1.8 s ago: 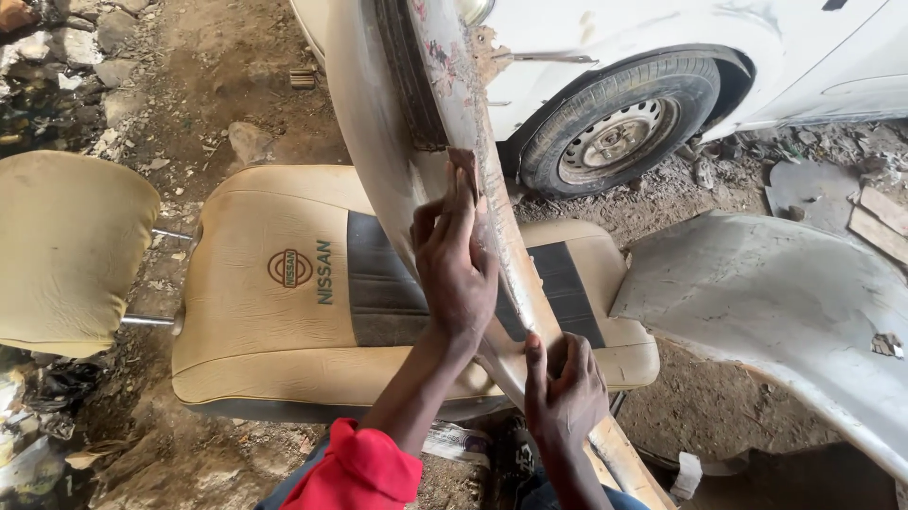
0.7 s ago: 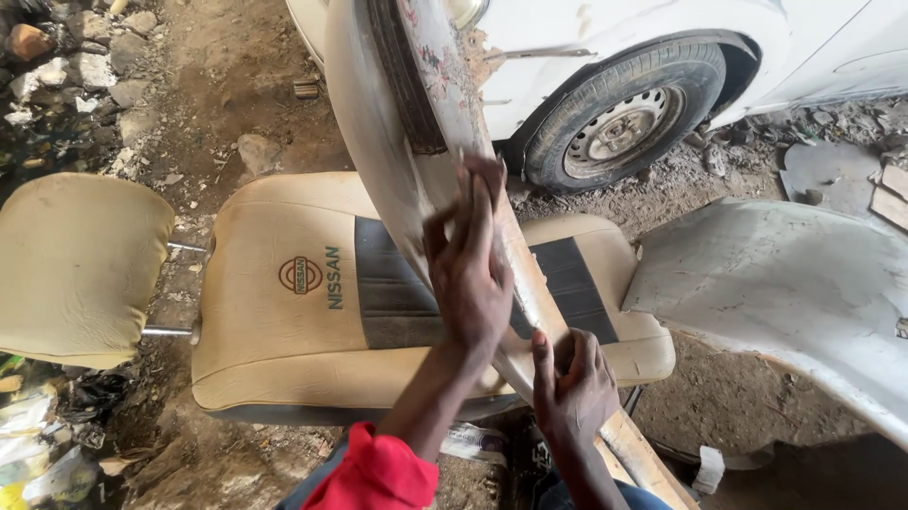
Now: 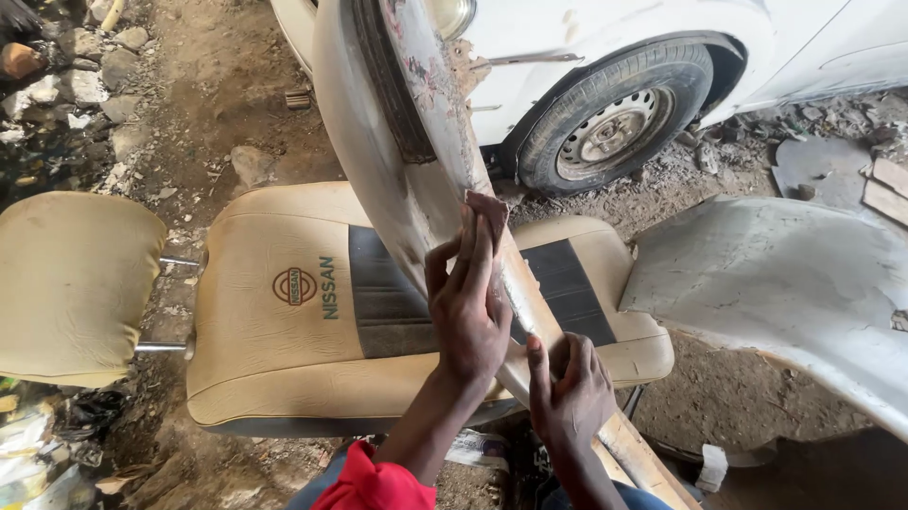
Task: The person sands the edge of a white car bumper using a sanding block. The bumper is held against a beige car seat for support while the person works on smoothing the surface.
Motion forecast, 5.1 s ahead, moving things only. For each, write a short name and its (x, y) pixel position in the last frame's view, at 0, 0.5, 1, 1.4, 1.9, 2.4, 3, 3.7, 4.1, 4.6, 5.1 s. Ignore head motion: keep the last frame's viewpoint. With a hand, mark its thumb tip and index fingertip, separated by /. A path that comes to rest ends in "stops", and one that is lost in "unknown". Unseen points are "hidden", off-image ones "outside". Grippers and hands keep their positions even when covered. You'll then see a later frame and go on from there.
small reddish-brown sanding block: (488, 213) (484, 210) (473, 228) (471, 245) (473, 248) (469, 236) (427, 189) (449, 215) (441, 204) stops
white car bumper: (447, 210) (446, 208) (450, 211) (452, 211) (453, 212) (451, 200) (432, 190) (442, 195) (441, 192) stops
left hand: (476, 272)/(483, 219) (472, 267)/(481, 216) (489, 265)/(477, 226) (476, 273)/(493, 272) (476, 275)/(465, 238) (485, 274)/(468, 233) (449, 220)/(426, 181) (472, 250)/(449, 209) (460, 240)/(444, 197) (462, 258)/(443, 202) (459, 245)/(446, 199)

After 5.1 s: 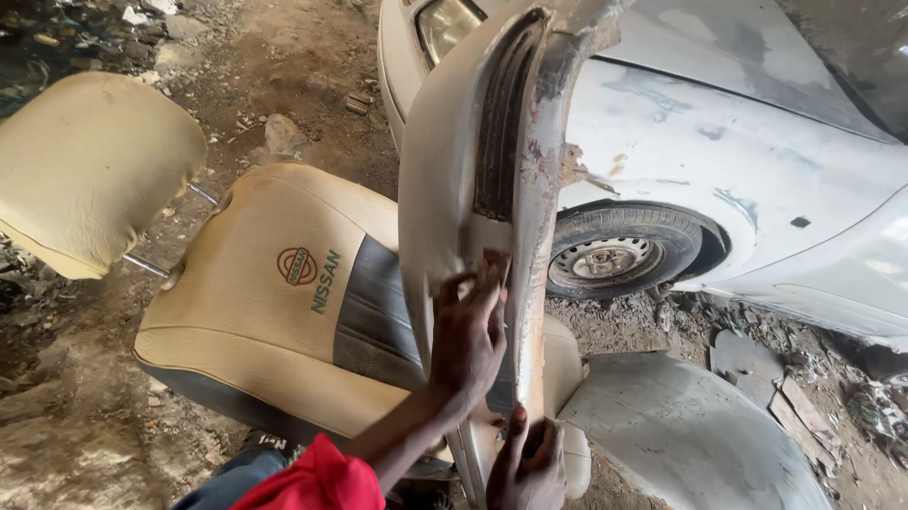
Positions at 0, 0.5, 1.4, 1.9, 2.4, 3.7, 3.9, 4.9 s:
small reddish-brown sanding block: (497, 264) (494, 267) (515, 267) (504, 255) (519, 260) (518, 274) (505, 237) (488, 241)
left hand: (492, 304)/(502, 260) (494, 304)/(502, 264) (512, 294)/(520, 281) (497, 277)/(507, 265) (512, 295)/(513, 254) (508, 306)/(516, 269) (496, 285)/(506, 235) (480, 293)/(487, 240)

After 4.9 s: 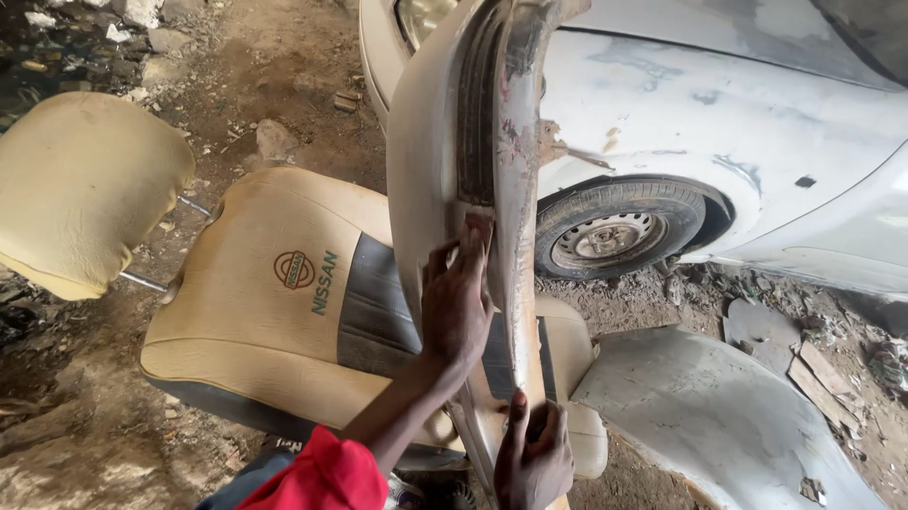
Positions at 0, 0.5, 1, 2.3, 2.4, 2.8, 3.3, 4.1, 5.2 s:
small reddish-brown sanding block: (480, 228) (476, 236) (488, 265) (479, 230) (490, 253) (485, 242) (486, 244) (491, 271) (481, 261)
left hand: (476, 281)/(478, 228) (470, 294)/(478, 230) (479, 313)/(494, 256) (469, 283)/(481, 228) (480, 299)/(493, 245) (478, 286)/(488, 253) (479, 302)/(487, 283) (482, 323)/(497, 261) (477, 298)/(481, 248)
right hand: (523, 395)/(524, 428) (522, 397)/(528, 429) (523, 398)/(524, 422) (523, 397)/(522, 425) (524, 398)/(521, 425) (523, 398)/(517, 423) (525, 400)/(526, 435) (528, 398)/(529, 427) (511, 388)/(548, 391)

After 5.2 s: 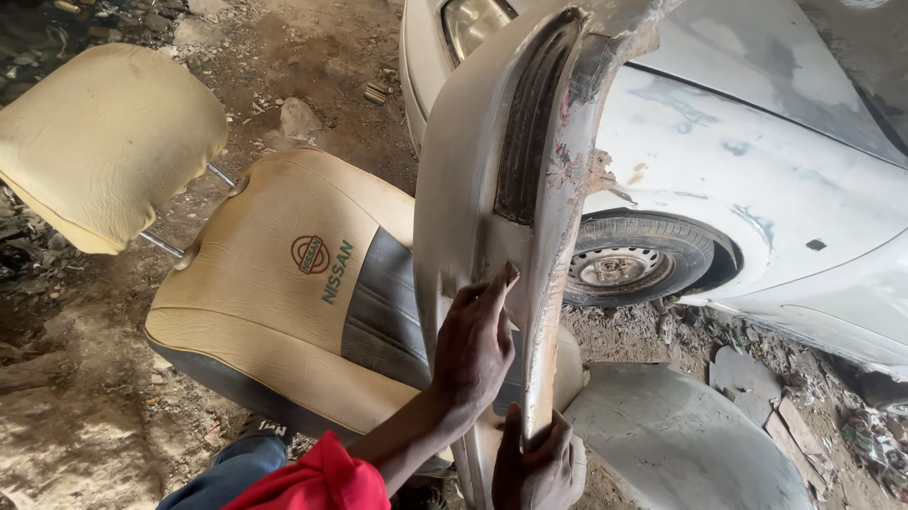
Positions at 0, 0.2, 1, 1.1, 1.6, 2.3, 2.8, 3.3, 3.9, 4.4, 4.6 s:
small reddish-brown sanding block: (509, 276) (520, 290) (501, 258) (505, 278) (511, 268) (498, 231) (501, 218) (504, 236) (497, 217) (497, 220) (501, 245)
left hand: (498, 312)/(512, 264) (500, 333)/(524, 282) (501, 315)/(503, 243) (496, 328)/(511, 266) (490, 317)/(516, 256) (497, 267)/(498, 224) (494, 255)/(510, 208) (491, 283)/(507, 234) (489, 276)/(505, 206) (488, 276)/(509, 212) (489, 298)/(509, 232)

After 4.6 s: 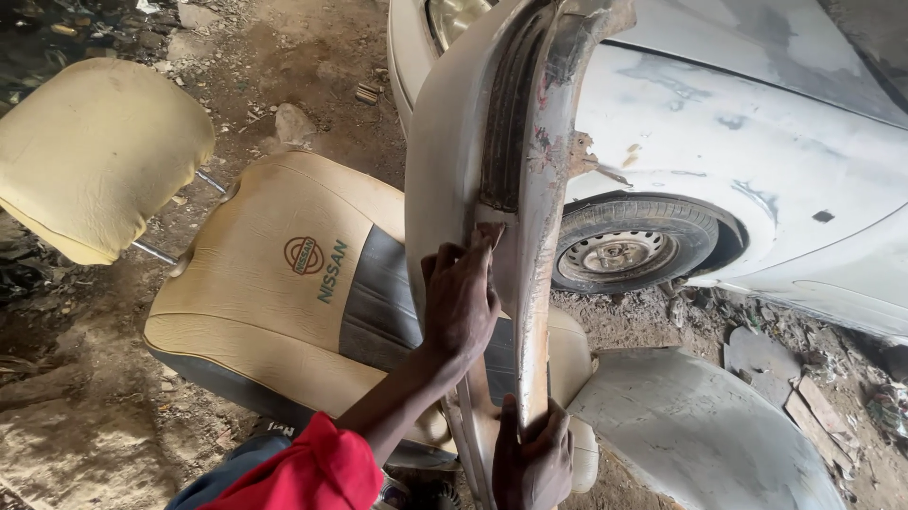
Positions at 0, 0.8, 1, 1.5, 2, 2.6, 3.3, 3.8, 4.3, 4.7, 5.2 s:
small reddish-brown sanding block: (490, 235) (490, 240) (482, 226) (484, 216) (484, 222) (490, 251) (482, 230) (483, 239) (488, 244) (482, 232) (484, 235)
left hand: (481, 289)/(496, 222) (482, 292)/(497, 233) (481, 276)/(490, 215) (474, 270)/(490, 206) (475, 271)/(487, 221) (482, 297)/(495, 242) (479, 270)/(483, 223) (474, 287)/(482, 239) (475, 301)/(490, 256) (479, 279)/(483, 222) (475, 284)/(488, 222)

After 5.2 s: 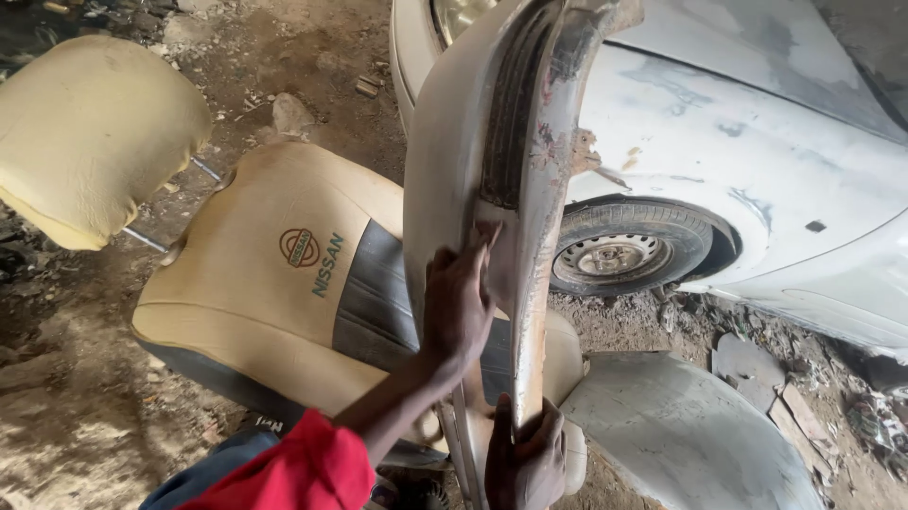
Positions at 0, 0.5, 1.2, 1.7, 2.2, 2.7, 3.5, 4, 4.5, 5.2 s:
small reddish-brown sanding block: (487, 234) (490, 239) (486, 245) (481, 238) (479, 246) (480, 253) (484, 273) (494, 271) (493, 243) (513, 270)
left hand: (475, 283)/(491, 221) (477, 295)/(492, 232) (473, 299)/(490, 237) (476, 293)/(488, 226) (466, 297)/(490, 236) (475, 291)/(487, 250) (474, 326)/(494, 270) (486, 330)/(499, 263) (483, 284)/(501, 233) (498, 322)/(517, 261)

